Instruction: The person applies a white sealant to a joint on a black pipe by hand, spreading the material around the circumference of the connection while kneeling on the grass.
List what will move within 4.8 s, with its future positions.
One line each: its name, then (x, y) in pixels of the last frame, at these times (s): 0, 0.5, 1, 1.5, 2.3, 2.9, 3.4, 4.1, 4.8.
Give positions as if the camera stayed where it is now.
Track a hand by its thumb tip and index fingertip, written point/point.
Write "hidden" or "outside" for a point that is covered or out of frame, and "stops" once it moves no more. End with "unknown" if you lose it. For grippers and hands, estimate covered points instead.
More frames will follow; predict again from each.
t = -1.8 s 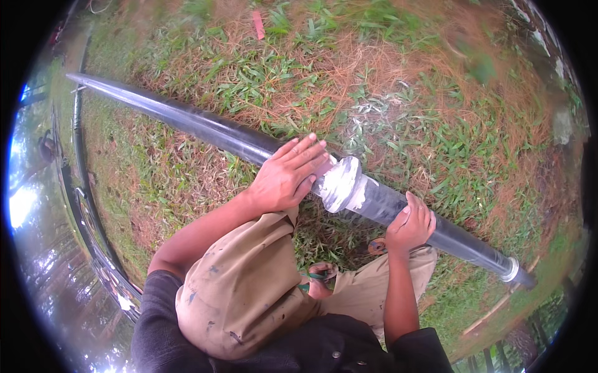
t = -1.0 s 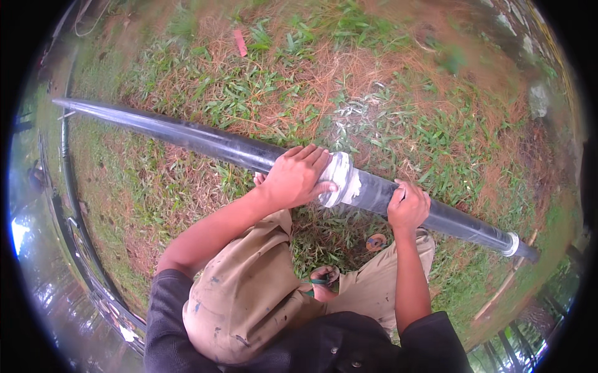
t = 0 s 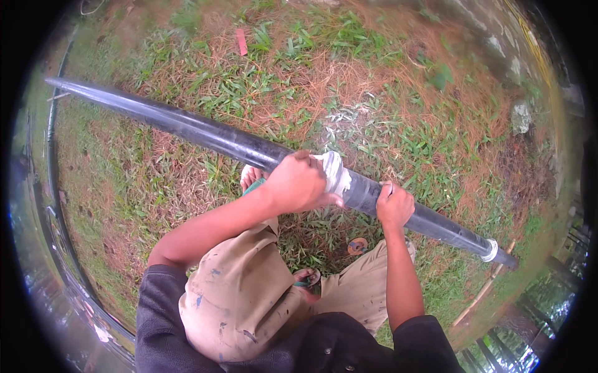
left hand: (340, 195)/(308, 178) (346, 193)/(308, 185) (330, 178)/(305, 163) (327, 203)/(309, 173) (324, 189)/(307, 160) (330, 204)/(316, 172) (328, 203)/(313, 157) (317, 198)/(315, 149) (311, 202)/(320, 151)

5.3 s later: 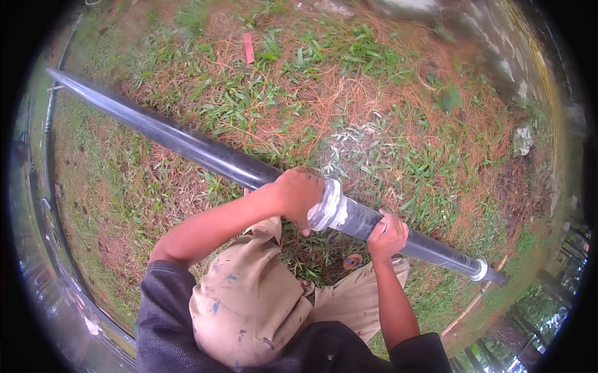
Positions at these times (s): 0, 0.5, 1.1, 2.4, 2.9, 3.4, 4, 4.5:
long black pipe with white joint: (329, 206) (316, 209) (326, 211) (332, 210) (334, 207) stops
left hand: (302, 234)/(311, 190) (289, 235)/(305, 192) (301, 249)/(319, 190) (307, 230)/(354, 185) (330, 239)/(347, 179) (341, 223)/(352, 173) (331, 238)/(347, 192) (336, 228)/(340, 172)
right hand: (385, 218)/(383, 211) (371, 226)/(376, 215) (375, 226)/(380, 217) (378, 223)/(382, 215) (380, 221)/(382, 213) stops

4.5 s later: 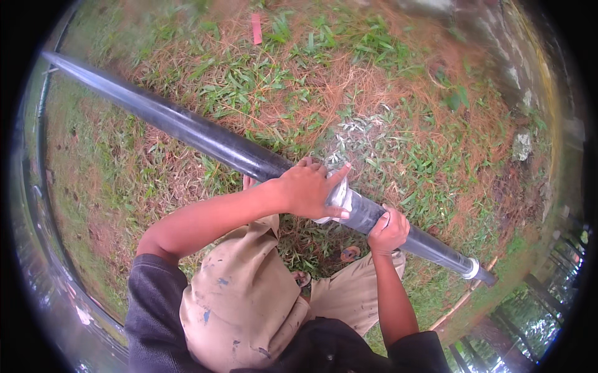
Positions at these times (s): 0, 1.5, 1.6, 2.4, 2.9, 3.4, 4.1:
reddish-brown sandpaper piece: (308, 163) (312, 176) (313, 176) (311, 170) (310, 167) (313, 170) hidden
left hand: (343, 221)/(348, 164) (316, 243)/(358, 185) (315, 243)/(358, 186) (307, 219)/(348, 167) (304, 235)/(354, 183) (303, 232)/(359, 187) (315, 225)/(363, 168)
right hand: (385, 213)/(386, 205) (385, 214)/(385, 207) (385, 215)/(385, 207) (385, 214)/(385, 206) (383, 215)/(384, 207) (383, 215)/(384, 207) (389, 199)/(386, 200)

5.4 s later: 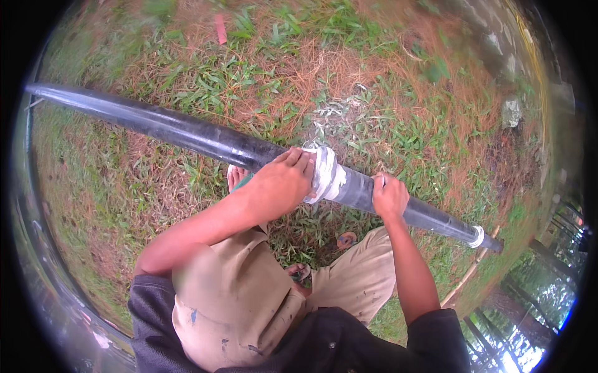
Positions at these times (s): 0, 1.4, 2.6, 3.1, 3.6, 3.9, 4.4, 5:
reddish-brown sandpaper piece: (305, 158) (308, 151) (305, 166) (302, 151) (308, 157) (303, 155) (297, 112) (266, 60)
left hand: (306, 183)/(305, 161) (303, 173)/(308, 149) (304, 174)/(307, 162) (300, 168)/(308, 152) (310, 171)/(300, 168) (298, 164)/(286, 165) (295, 132)/(292, 112) (265, 103)/(272, 94)

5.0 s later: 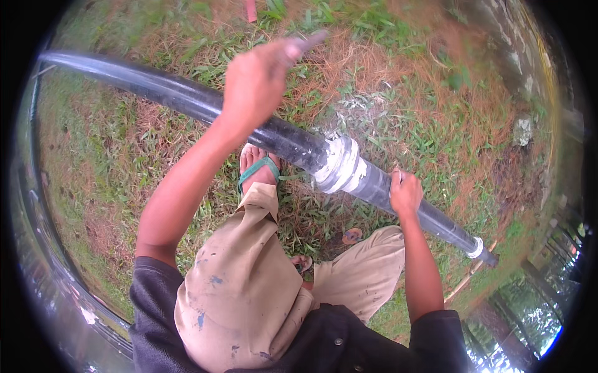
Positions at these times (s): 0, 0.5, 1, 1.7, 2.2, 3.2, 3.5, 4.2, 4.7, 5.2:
long black pipe with white joint: (340, 165) (343, 166) (346, 166) (340, 169) (358, 140) (347, 132) stops
reddish-brown sandpaper piece: (306, 45) (318, 59) (333, 161) (329, 130) (345, 93) (348, 111) hidden hidden hidden hidden
left hand: (300, 87)/(307, 80) (307, 94)/(330, 76) (305, 162)/(313, 159) (319, 138)/(316, 132) (342, 88)/(328, 91) (344, 120)/(336, 114) (350, 111)/(326, 110) (358, 105)/(335, 100) (358, 109)/(334, 103) (353, 105)/(332, 103)
right hand: (395, 170)/(393, 177) (395, 169)/(394, 176) (397, 171)/(394, 177) (389, 181)/(389, 176) (400, 148)/(398, 150) (396, 138)/(395, 153) stops

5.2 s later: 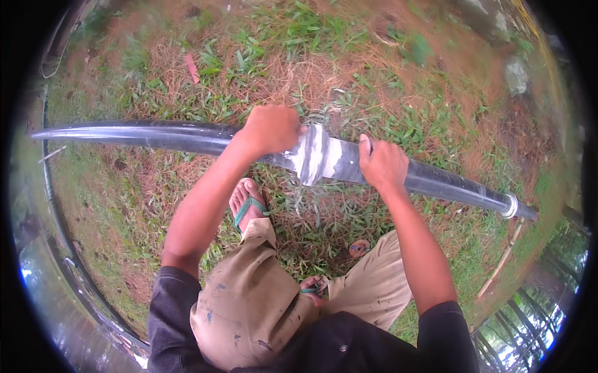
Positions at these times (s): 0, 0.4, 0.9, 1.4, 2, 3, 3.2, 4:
long black pipe with white joint: (313, 154) (311, 152) (308, 156) (306, 155) (314, 156) (317, 143) (320, 140) (312, 137)
reddish-brown sandpaper piece: hidden hidden hidden hidden (308, 137) (287, 129) (292, 119) (300, 212)
left hand: (302, 127)/(284, 132) (301, 138)/(286, 140) (298, 130)/(279, 137) (302, 133)/(278, 138) (308, 135)/(285, 139) (293, 155)/(298, 133) (300, 140)/(304, 120) (296, 205)/(296, 204)
right hand: (361, 138)/(369, 153) (363, 133)/(371, 149) (363, 140)/(367, 153) (363, 143)/(366, 155) (365, 142)/(369, 155) (368, 116)/(375, 137) (373, 110)/(380, 132) (328, 203)/(327, 184)

